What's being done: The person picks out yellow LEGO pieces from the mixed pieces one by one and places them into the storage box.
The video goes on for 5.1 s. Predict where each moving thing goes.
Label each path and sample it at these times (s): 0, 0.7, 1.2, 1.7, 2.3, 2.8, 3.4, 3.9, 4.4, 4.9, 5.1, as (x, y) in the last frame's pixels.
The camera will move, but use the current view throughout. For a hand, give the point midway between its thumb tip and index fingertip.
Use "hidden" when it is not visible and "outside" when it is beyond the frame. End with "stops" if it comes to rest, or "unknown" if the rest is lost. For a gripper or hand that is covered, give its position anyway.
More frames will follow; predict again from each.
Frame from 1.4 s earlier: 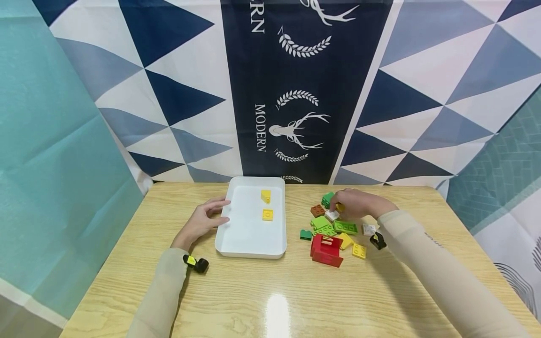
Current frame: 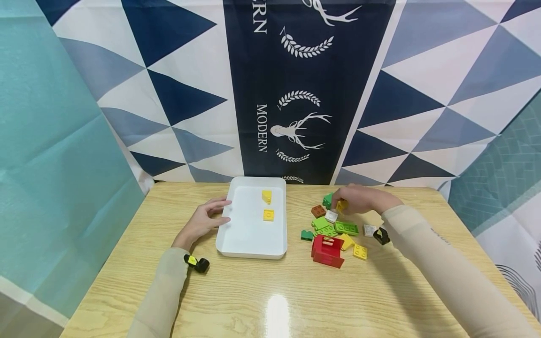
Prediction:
yellow sloped LEGO brick: (341, 205) (343, 196) (337, 192) (323, 190) (307, 191) (289, 193) (270, 197) (261, 204) (261, 215) (261, 225) (260, 226)
right hand: (348, 213) (350, 204) (342, 200) (329, 196) (313, 196) (296, 200) (277, 205) (268, 211) (270, 221) (270, 231) (270, 232)

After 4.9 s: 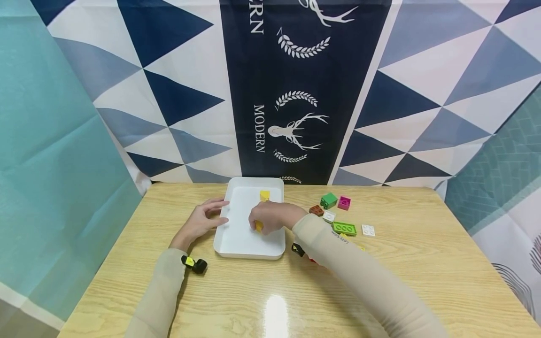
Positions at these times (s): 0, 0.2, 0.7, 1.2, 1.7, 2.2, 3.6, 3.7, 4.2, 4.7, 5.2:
right hand: (268, 231) (268, 233) (268, 234) (268, 234) (269, 231) (272, 230) (295, 220) (297, 220) (312, 226) (326, 229) (338, 234)

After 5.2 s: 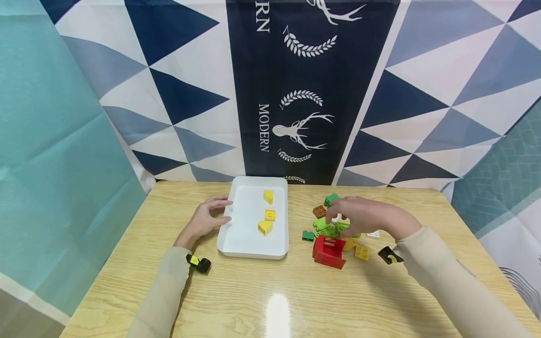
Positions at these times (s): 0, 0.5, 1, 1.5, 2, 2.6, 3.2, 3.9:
right hand: (342, 235) (353, 237) (352, 244) (353, 250) stops

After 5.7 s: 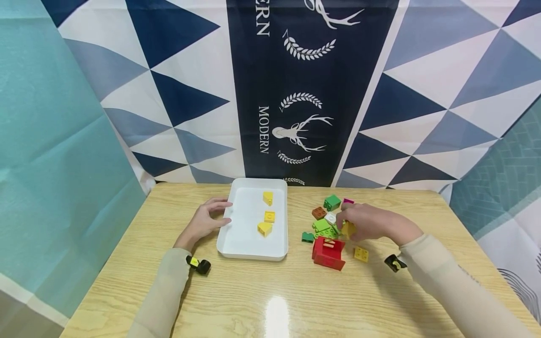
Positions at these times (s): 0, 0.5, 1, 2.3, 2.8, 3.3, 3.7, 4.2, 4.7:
yellow sloped LEGO brick: (347, 229) (349, 221) (346, 215) (314, 208) (298, 204) (283, 201) (273, 200) (261, 198) (257, 189)
right hand: (354, 239) (355, 229) (352, 222) (319, 216) (304, 210) (289, 207) (279, 205) (265, 203) (262, 192)

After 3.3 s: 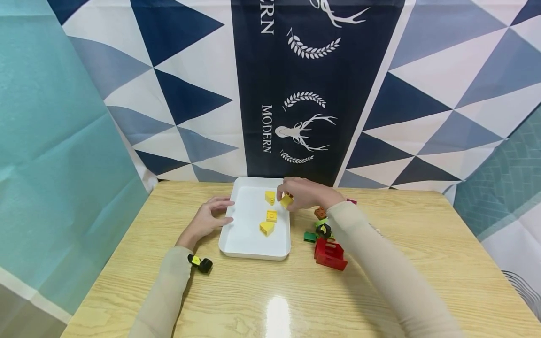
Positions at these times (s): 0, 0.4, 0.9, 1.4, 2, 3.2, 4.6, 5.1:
yellow sloped LEGO brick: (286, 201) (275, 200) (263, 198) (260, 188) (253, 197) (253, 205) (256, 209) (256, 209)
right hand: (291, 207) (281, 205) (268, 203) (264, 191) (259, 201) (261, 210) (253, 202) (255, 203)

